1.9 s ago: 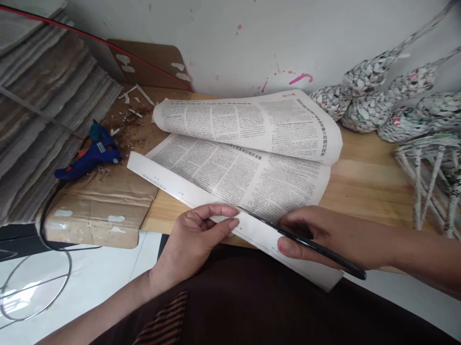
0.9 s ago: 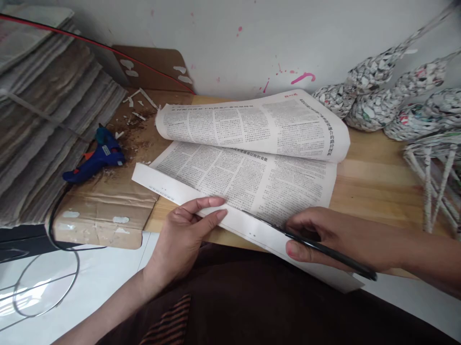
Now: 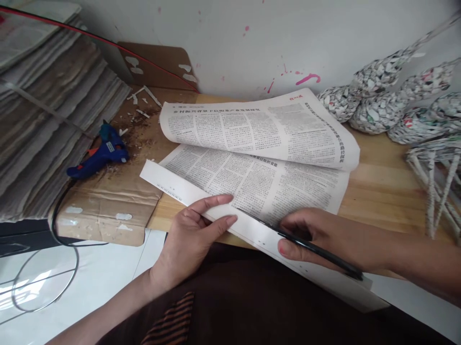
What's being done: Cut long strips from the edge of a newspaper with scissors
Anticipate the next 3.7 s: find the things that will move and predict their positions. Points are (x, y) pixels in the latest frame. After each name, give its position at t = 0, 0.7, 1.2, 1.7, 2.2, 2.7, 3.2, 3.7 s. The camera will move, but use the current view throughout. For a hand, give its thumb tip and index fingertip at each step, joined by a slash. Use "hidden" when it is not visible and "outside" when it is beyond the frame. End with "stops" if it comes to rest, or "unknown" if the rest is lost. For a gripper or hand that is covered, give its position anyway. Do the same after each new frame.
black scissors: (297, 240) (290, 238) (293, 235) (296, 233) (296, 237) (284, 230) (288, 229) (279, 222)
open newspaper sheet: hidden (265, 160) (265, 160) (267, 165) (269, 165) (269, 168) stops
long white newspaper strip: hidden (262, 238) (270, 239) (268, 240) (271, 243) (279, 249) (286, 255) (285, 256)
right hand: (274, 255)/(297, 255) (267, 251)/(286, 255) unknown

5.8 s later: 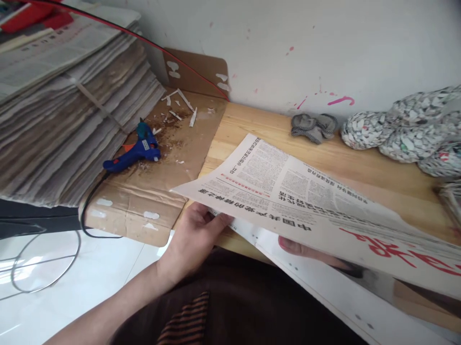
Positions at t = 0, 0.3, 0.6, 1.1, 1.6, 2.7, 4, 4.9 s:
black scissors: hidden hidden (388, 130) (316, 246) (290, 235) (284, 236) (277, 233) (270, 230)
open newspaper sheet: (317, 211) (309, 190) (342, 162) (345, 171) (345, 175) (345, 176) stops
long white newspaper strip: (324, 286) (320, 279) (324, 279) (311, 286) (308, 291) (305, 290) (297, 282) (296, 282)
left hand: (237, 213)/(240, 200) (236, 211)/(229, 186) (236, 213)/(224, 182) (237, 212)/(225, 183) (239, 219)/(226, 185) (242, 222)/(229, 187) (235, 216)/(228, 188) (240, 220)/(226, 185)

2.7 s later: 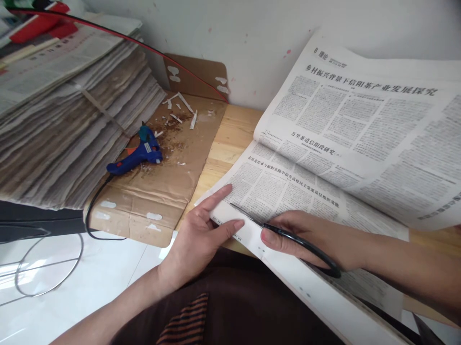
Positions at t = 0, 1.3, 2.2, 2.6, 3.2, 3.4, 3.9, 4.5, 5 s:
black scissors: (285, 234) (279, 232) (272, 229) (272, 230) (266, 227) (264, 227) (317, 223) (336, 206) (336, 206)
open newspaper sheet: (344, 174) (344, 175) (344, 177) (345, 177) (342, 177) (342, 176) (379, 188) stops
long white newspaper strip: (306, 287) (298, 280) (297, 280) (296, 279) (295, 276) (295, 277) (314, 310) outside (301, 284)
left hand: (243, 221)/(230, 188) (236, 216)/(229, 189) (242, 219)/(227, 186) (226, 210)/(214, 184) (226, 212)/(214, 185) (226, 213)/(213, 186) (214, 220)/(207, 198) (236, 199)/(227, 181) (196, 180)/(179, 165)
right hand: (257, 243)/(291, 251) (256, 245)/(282, 248) (250, 239)/(275, 244) (251, 243)/(276, 243) (243, 241)/(269, 244) (243, 241)/(269, 243) (301, 231)/(329, 232) (410, 280)/(311, 256) unknown

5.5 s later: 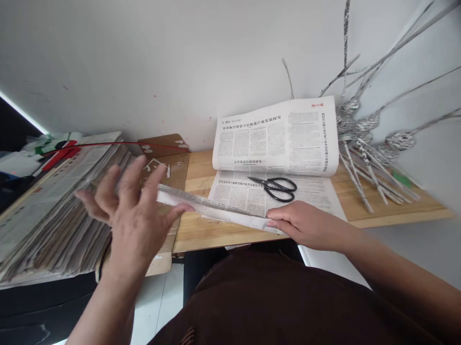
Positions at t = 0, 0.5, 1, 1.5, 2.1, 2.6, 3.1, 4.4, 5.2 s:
black scissors: (274, 187) (274, 187) (274, 187) (274, 187) (252, 189) (223, 200) (228, 201) (229, 197) (227, 200)
long white newspaper strip: (234, 215) (221, 192) (165, 144) (195, 160) (161, 148) (162, 147) (177, 151) (184, 149) (182, 149)
left hand: (193, 204)/(170, 173) (202, 204)/(197, 212) (191, 160)/(195, 164) (196, 156)/(200, 163) (151, 135)/(164, 146) (148, 134)/(156, 138) (169, 142)/(176, 146) (181, 141)/(187, 151) (178, 140)/(186, 151)
right hand: (269, 222)/(290, 229) (280, 180)/(282, 180) (221, 209)/(231, 218) (251, 191)/(255, 195) (257, 200)/(257, 192) (210, 216)/(221, 209) (212, 211)/(225, 205) (222, 189)/(226, 210) (217, 195)/(227, 212)

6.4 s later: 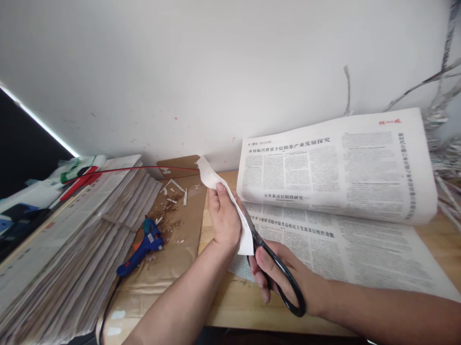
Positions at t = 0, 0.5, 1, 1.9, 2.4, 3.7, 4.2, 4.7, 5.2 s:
long white newspaper strip: hidden (223, 188) (214, 196) (209, 191) (225, 198) (234, 200) (232, 200) (208, 191) (203, 191)
right hand: (254, 249)/(257, 276) (253, 248)/(262, 273) (242, 265)/(267, 271) (250, 257)/(259, 272) (249, 252)/(261, 269) (250, 251)/(268, 269) (249, 252)/(264, 265) (245, 259)/(266, 265) (243, 263)/(265, 265)

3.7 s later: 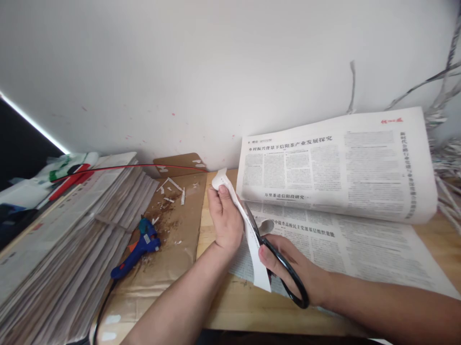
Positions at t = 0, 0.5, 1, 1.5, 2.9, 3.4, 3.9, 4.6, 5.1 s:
black scissors: (272, 253) (269, 251) (265, 252) (266, 254) (272, 255) (268, 255) (269, 249) (277, 240) (274, 243)
long white newspaper strip: (234, 199) (232, 199) (208, 191) (202, 190) (238, 218) (239, 217) (239, 215) (253, 216) (249, 216)
left hand: (224, 186)/(229, 192) (220, 183)/(227, 190) (193, 165)/(203, 170) (187, 172)/(196, 182) (213, 182)/(222, 194) unknown
right hand: (253, 253)/(270, 270) (251, 254)/(266, 266) (247, 261)/(268, 266) (245, 265)/(266, 266) (255, 247)/(268, 272) (253, 254)/(262, 271) (252, 248)/(264, 264) (264, 233)/(263, 251) (256, 238)/(260, 254)

